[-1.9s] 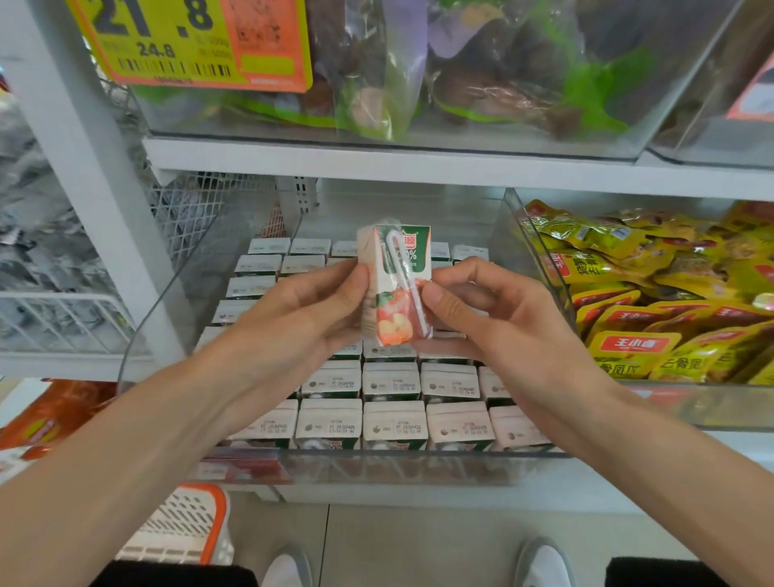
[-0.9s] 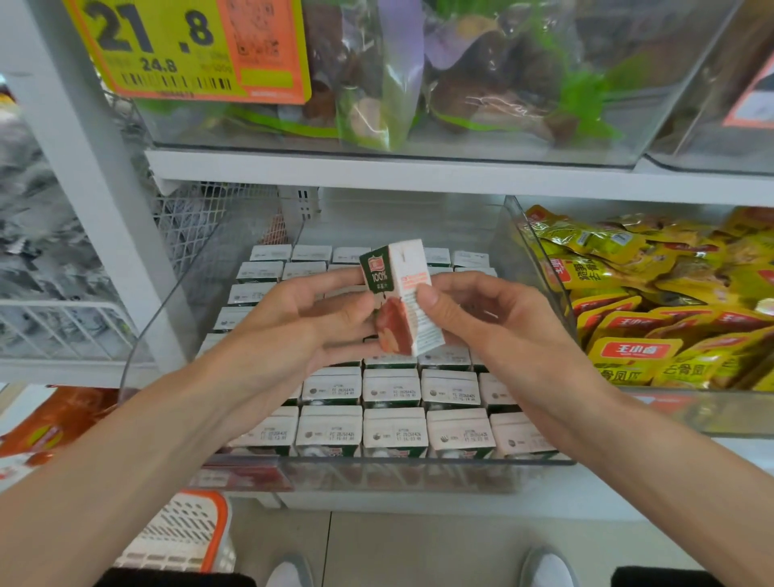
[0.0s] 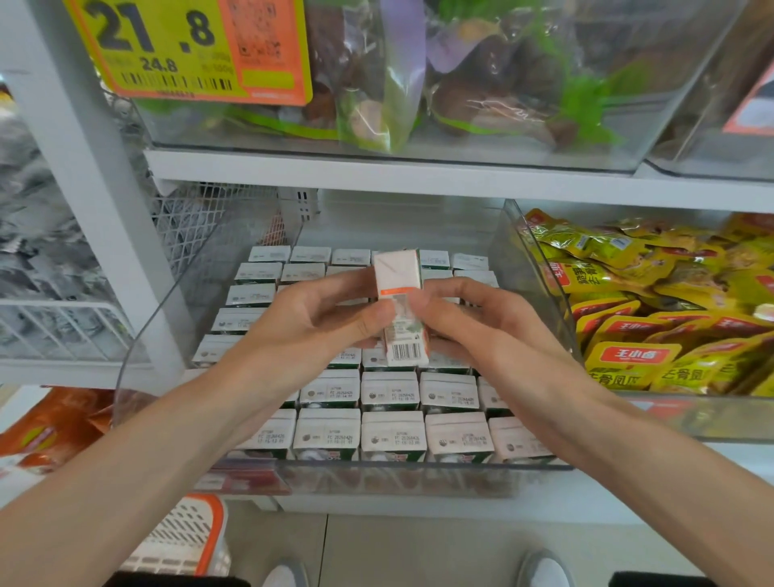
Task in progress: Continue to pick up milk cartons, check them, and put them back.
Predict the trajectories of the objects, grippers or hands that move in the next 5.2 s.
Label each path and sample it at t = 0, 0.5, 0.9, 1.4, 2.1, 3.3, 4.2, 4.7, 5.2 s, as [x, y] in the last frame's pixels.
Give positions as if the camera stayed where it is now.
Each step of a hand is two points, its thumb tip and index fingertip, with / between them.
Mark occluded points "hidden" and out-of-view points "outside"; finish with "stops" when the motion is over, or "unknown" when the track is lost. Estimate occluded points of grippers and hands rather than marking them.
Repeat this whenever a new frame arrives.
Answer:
small apple juice carton: [400, 307] [401, 307] [395, 301] [405, 294] [429, 301] [409, 296] [487, 271] [481, 291] [481, 302]
left hand: [394, 309]/[401, 272] [383, 319]/[378, 275] [382, 326]/[384, 267] [392, 316]/[400, 258] [405, 324]/[413, 263] [402, 327]/[396, 280] [404, 312]/[421, 289] [399, 309]/[419, 290] [389, 305]/[410, 287]
right hand: [412, 296]/[408, 298] [433, 293]/[414, 289] [425, 314]/[410, 284] [415, 326]/[410, 269] [451, 272]/[425, 304] [411, 326]/[407, 261] [471, 269]/[464, 225] [464, 297]/[457, 264] [467, 277]/[454, 264]

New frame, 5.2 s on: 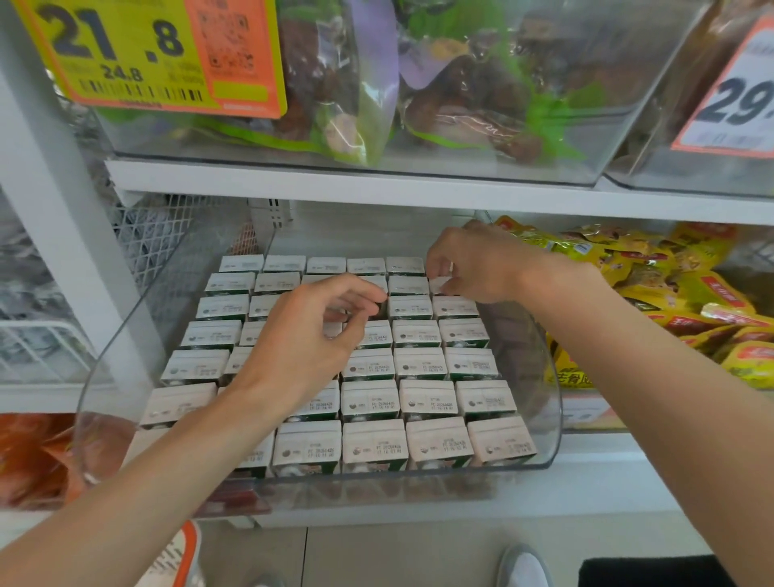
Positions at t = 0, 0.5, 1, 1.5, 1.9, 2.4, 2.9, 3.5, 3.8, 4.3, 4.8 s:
small apple juice carton: [441, 286] [445, 286] [448, 278] [451, 268] [377, 322] [387, 321] [386, 320] [385, 317] [378, 314] stops
left hand: [366, 314]/[387, 295] [361, 314]/[383, 295] [358, 312]/[380, 296] [373, 315]/[384, 276] [373, 339]/[381, 303] [353, 330]/[379, 303] [355, 326]/[387, 291] [373, 343]/[389, 307] [360, 335]/[370, 301] [357, 319]/[362, 296] [366, 339]/[384, 305]
right hand: [442, 283]/[428, 271] [445, 293]/[434, 269] [454, 285]/[432, 266] [449, 285]/[440, 247] [402, 310]/[416, 265] [417, 317]/[419, 315] [423, 322]/[422, 323] [398, 316]/[383, 302] [408, 315]/[411, 310] [403, 324]/[411, 309] [408, 318]/[401, 316]

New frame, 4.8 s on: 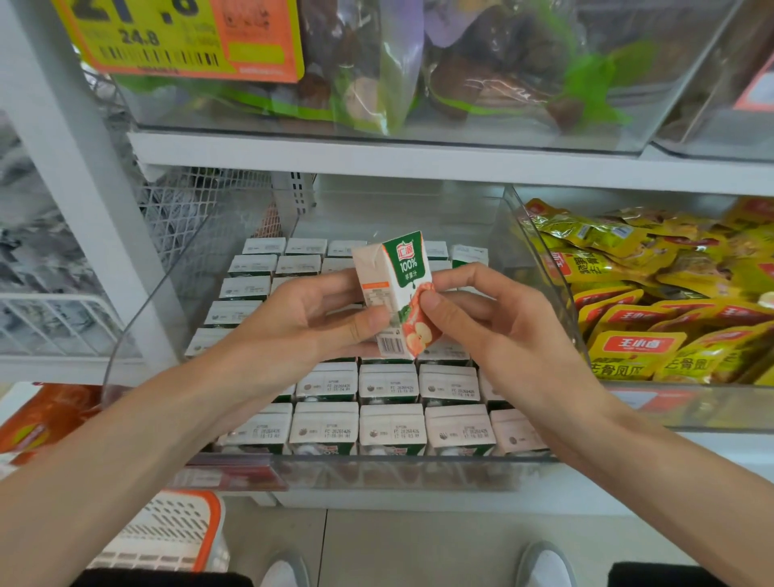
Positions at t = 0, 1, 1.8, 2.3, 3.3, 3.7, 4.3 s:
small apple juice carton: [395, 295] [393, 295] [424, 292] [406, 277] [409, 279] [405, 285] [415, 285]
left hand: [385, 320]/[404, 286] [407, 336]/[377, 275] [383, 291]/[410, 238] [397, 307]/[397, 253] [401, 312]/[403, 257] [406, 282]/[402, 271] [394, 271]/[414, 280]
right hand: [429, 299]/[422, 298] [405, 331]/[400, 268] [453, 268]/[440, 262] [424, 315]/[413, 289] [447, 267]/[420, 258] [423, 291]/[418, 238] [444, 265]/[420, 271]

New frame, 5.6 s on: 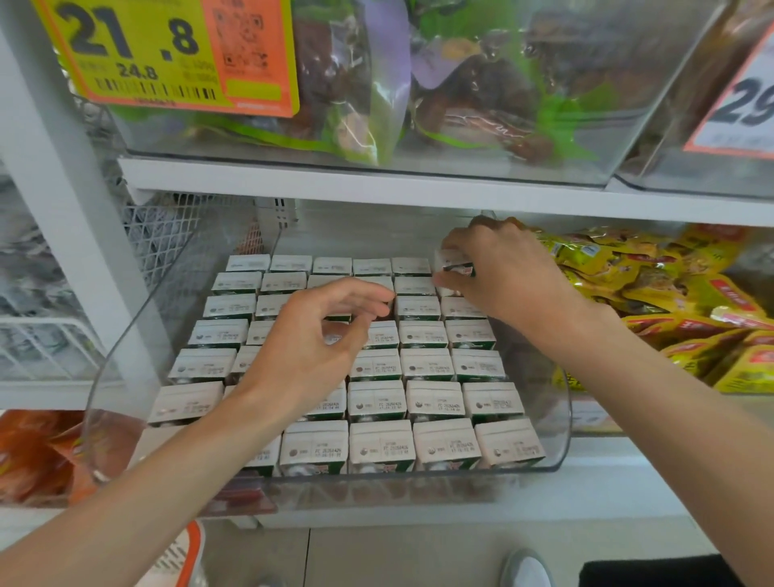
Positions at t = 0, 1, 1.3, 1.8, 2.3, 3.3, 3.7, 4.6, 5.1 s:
small apple juice carton: [452, 266] [452, 282] [451, 287] hidden hidden hidden hidden hidden hidden
small orange juice carton: [414, 286] [410, 286] [420, 261] [377, 311] [380, 310] [378, 317] [387, 307] [377, 303] [372, 305]
left hand: [365, 321]/[393, 297] [345, 308]/[371, 289] [347, 309]/[372, 287] [374, 317]/[383, 289] [346, 304]/[370, 287] [361, 322]/[356, 296] [368, 335]/[366, 291] [360, 317]/[361, 295] [367, 326]/[374, 297]
right hand: [432, 269]/[446, 237] [416, 292]/[411, 273] [423, 260]/[422, 236] [397, 297]/[409, 258] [408, 311]/[408, 312] [398, 329]/[404, 314] [403, 313]/[402, 287] [390, 339]/[408, 289] [385, 337]/[383, 298]

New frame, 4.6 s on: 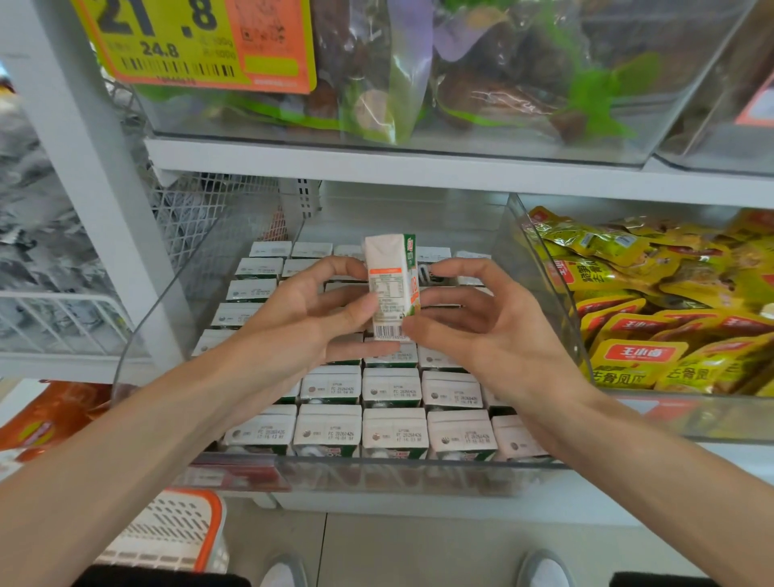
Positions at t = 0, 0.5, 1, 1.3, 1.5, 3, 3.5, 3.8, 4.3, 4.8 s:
small orange juice carton: [392, 287] [387, 288] [387, 297] [405, 285] [401, 297] [393, 289] [397, 280] [424, 288] [388, 280] [401, 275]
left hand: [377, 303]/[379, 281] [383, 312]/[392, 284] [389, 321]/[388, 275] [378, 303]/[384, 256] [393, 321]/[394, 270] [408, 324]/[389, 262] [405, 318]/[378, 249] [406, 274]/[412, 227] [406, 315]/[388, 265] [395, 310]/[370, 233]
right hand: [406, 326]/[426, 276] [401, 324]/[401, 284] [406, 317]/[404, 274] [435, 292]/[434, 264] [425, 303]/[413, 275] [402, 323]/[402, 262] [412, 292]/[421, 241] [453, 254]/[441, 247] [423, 315]/[408, 270] [420, 275]/[426, 259]

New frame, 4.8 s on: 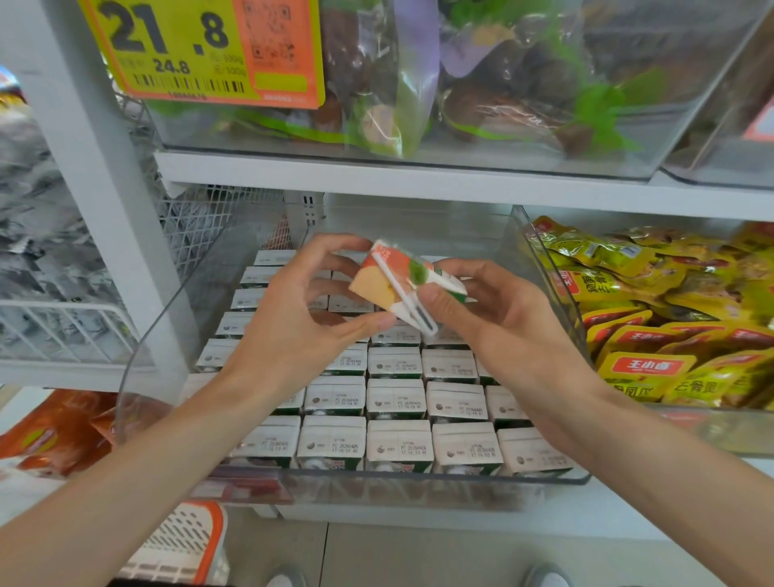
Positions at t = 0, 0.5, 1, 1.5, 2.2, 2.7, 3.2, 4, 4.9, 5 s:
small orange juice carton: [406, 286] [409, 297] [402, 292] [422, 272] [448, 265] [434, 281] hidden hidden hidden hidden
small apple juice carton: hidden hidden hidden [383, 288] [383, 288] [383, 288] [381, 283] [398, 319] [401, 310] [402, 302]
left hand: [400, 322]/[376, 244] [404, 331]/[392, 274] [393, 326]/[386, 268] [388, 326]/[373, 266] [373, 309]/[383, 287] [360, 304]/[367, 280] [346, 304]/[355, 279] [377, 293]/[402, 286] [374, 272]/[396, 291] [370, 295]/[385, 296]
right hand: [425, 287]/[431, 270] [453, 259]/[421, 295] [417, 313]/[419, 267] [421, 275]/[429, 236] [451, 263]/[445, 236] [409, 284]/[408, 261] [390, 293]/[396, 259] [436, 304]/[437, 302] [411, 325]/[417, 294] [421, 315]/[431, 294]

